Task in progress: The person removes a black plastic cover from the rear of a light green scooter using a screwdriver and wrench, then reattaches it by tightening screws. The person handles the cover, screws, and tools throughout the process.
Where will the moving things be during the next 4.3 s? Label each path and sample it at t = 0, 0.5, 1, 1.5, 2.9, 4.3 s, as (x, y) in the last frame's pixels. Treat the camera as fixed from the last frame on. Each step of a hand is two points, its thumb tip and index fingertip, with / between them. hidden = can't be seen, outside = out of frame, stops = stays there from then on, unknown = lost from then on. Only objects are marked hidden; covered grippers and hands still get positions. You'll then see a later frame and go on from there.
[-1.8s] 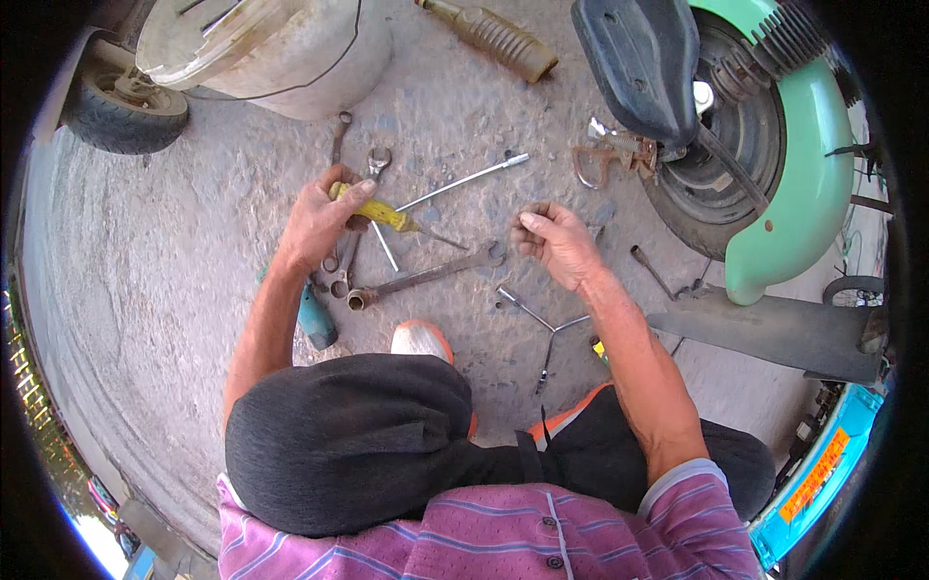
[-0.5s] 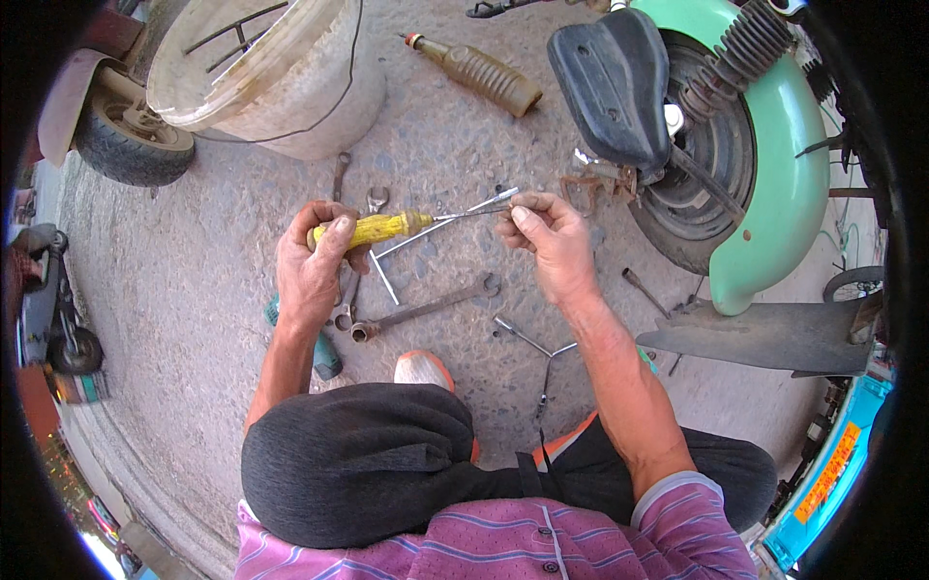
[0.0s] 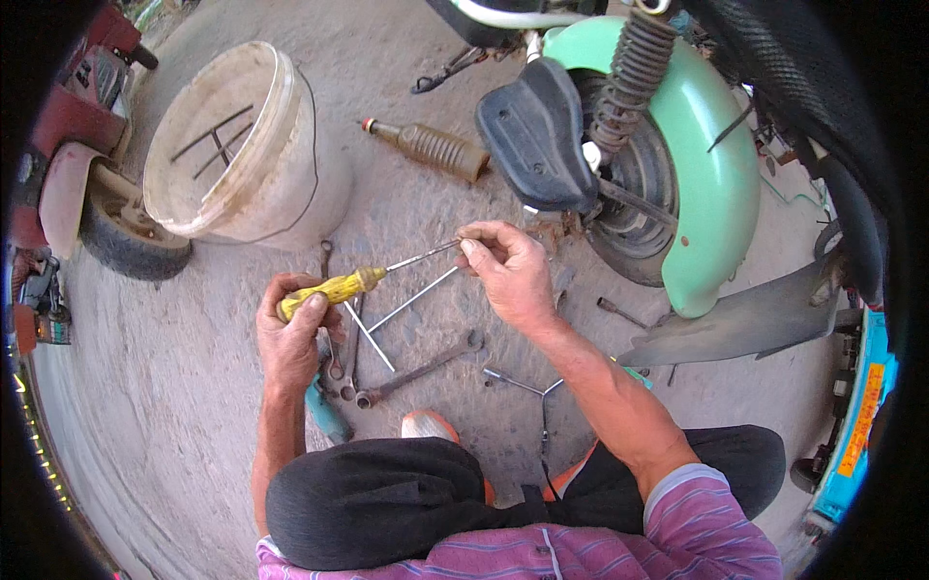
yellow-handled screwdriver: (357, 281) (365, 120) (475, 23) (522, 28) (514, 58) (523, 59)
small metal screw: (459, 241) (480, 128) hidden hidden hidden hidden
left hand: (318, 292)/(317, 284) (337, 118)/(325, 117) (487, 41)/(467, 20) (524, 52)/(508, 27) (545, 28)/(509, 2) (513, 123)/(499, 85)
right hand: (467, 245)/(462, 234) (484, 133)/(482, 126) (502, 113)/(507, 105) (507, 113)/(518, 108) (478, 230)/(475, 219) (526, 7)/(550, 6)

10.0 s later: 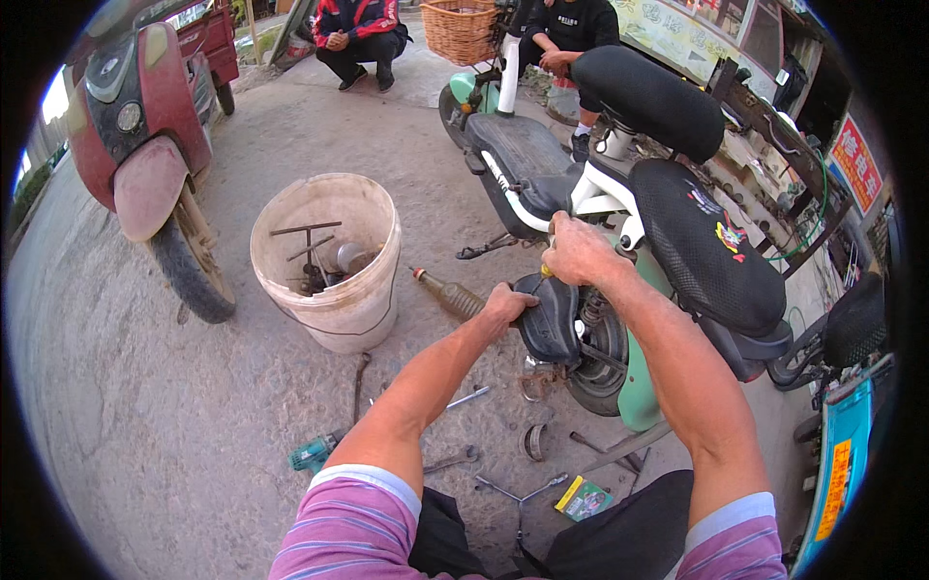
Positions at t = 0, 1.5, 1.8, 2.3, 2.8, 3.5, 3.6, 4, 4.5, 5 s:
yellow-handled screwdriver: (547, 268) (546, 268) (550, 267) (541, 276) (542, 276) (545, 275) (544, 274) (545, 270) (539, 255) (533, 240)
left hand: (537, 298)/(523, 293) (522, 300)/(516, 299) (521, 301)/(516, 299) (520, 300)/(516, 301) (519, 299)/(517, 300) (519, 302)/(513, 301) (520, 302)/(514, 302) (519, 301)/(514, 302) (534, 281)/(522, 242) (543, 255)/(543, 208)
right hand: (542, 245)/(564, 231) (544, 234)/(569, 230) (553, 242)/(574, 228) (544, 244)/(561, 237) (550, 246)/(559, 223) (548, 250)/(572, 237) (546, 251)/(564, 231) (549, 248)/(568, 247) (541, 235)/(568, 226) (502, 356)/(501, 365)

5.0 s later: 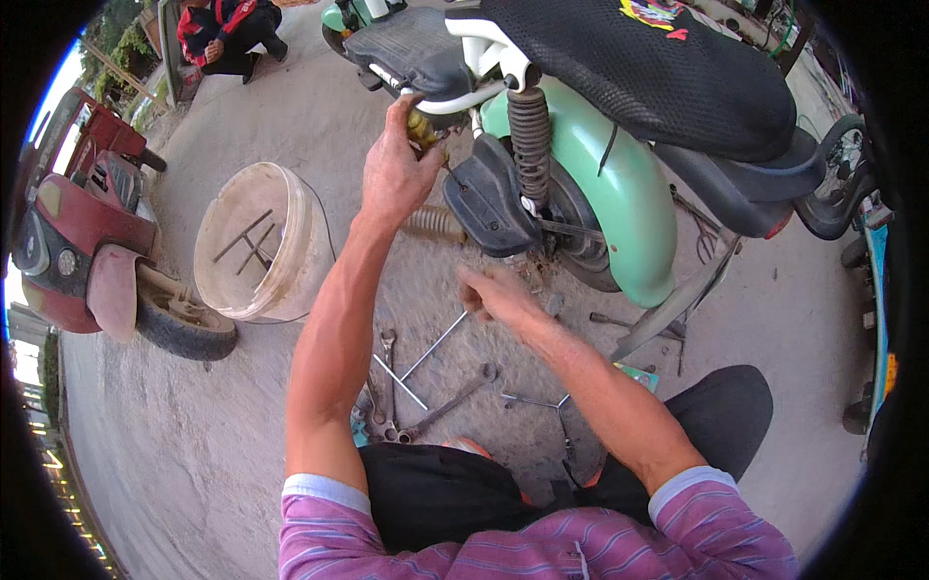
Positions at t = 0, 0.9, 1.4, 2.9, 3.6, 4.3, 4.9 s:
yellow-handled screwdriver: (421, 133) (459, 121) (461, 137) (449, 134) (460, 131) (450, 148) (446, 143)
left hand: (441, 143)/(414, 94) (477, 135)/(463, 104) (483, 145)/(471, 102) (443, 146)/(436, 107) (471, 131)/(458, 98) (452, 138)/(444, 100) (443, 124)/(423, 103)
right hand: (456, 269)/(466, 277) (477, 231)/(471, 240) (481, 233)/(473, 244) (467, 256)/(456, 251) (463, 259)/(452, 253) (460, 262)/(455, 247) (465, 260)/(456, 255)

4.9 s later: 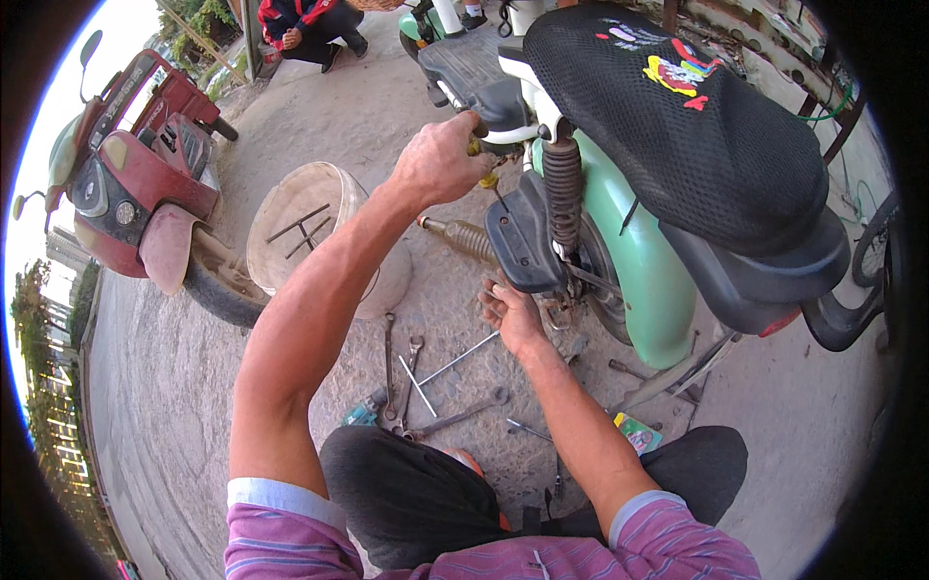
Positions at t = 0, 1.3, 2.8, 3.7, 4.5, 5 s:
yellow-handled screwdriver: (488, 177) (503, 167) (526, 183) (529, 183) (529, 187) (540, 195)
left hand: (487, 160)/(472, 136) (508, 184)/(512, 152) (514, 223)/(534, 225) (510, 218)/(531, 222) (523, 223)/(545, 231) (530, 220)/(543, 226)
right hand: (498, 287)/(492, 280) (483, 295)/(476, 303) (521, 175)/(544, 183) (540, 184)/(531, 166) (542, 189)/(547, 169) (546, 197)/(563, 188)

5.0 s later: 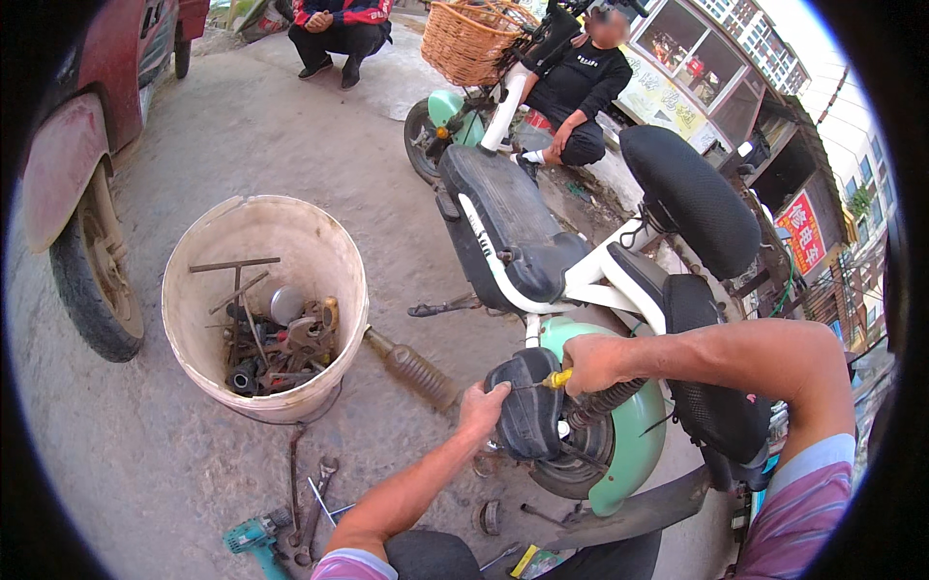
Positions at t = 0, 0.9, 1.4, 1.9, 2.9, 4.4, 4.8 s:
yellow-handled screwdriver: (559, 378) (549, 375) (556, 367) (555, 376) (554, 378) (558, 366) (574, 415)
left hand: (505, 382)/(505, 386) (506, 380)/(500, 386) (504, 378)/(500, 383) (508, 376)/(488, 352) (525, 386)/(520, 381) (493, 391)/(479, 382) (507, 412)/(506, 407)
right hand: (570, 385)/(580, 379) (570, 382)/(567, 366) (574, 372)/(565, 356) (553, 374)/(568, 387) (563, 384)/(565, 353) (569, 359)/(584, 343) (591, 414)/(593, 397)

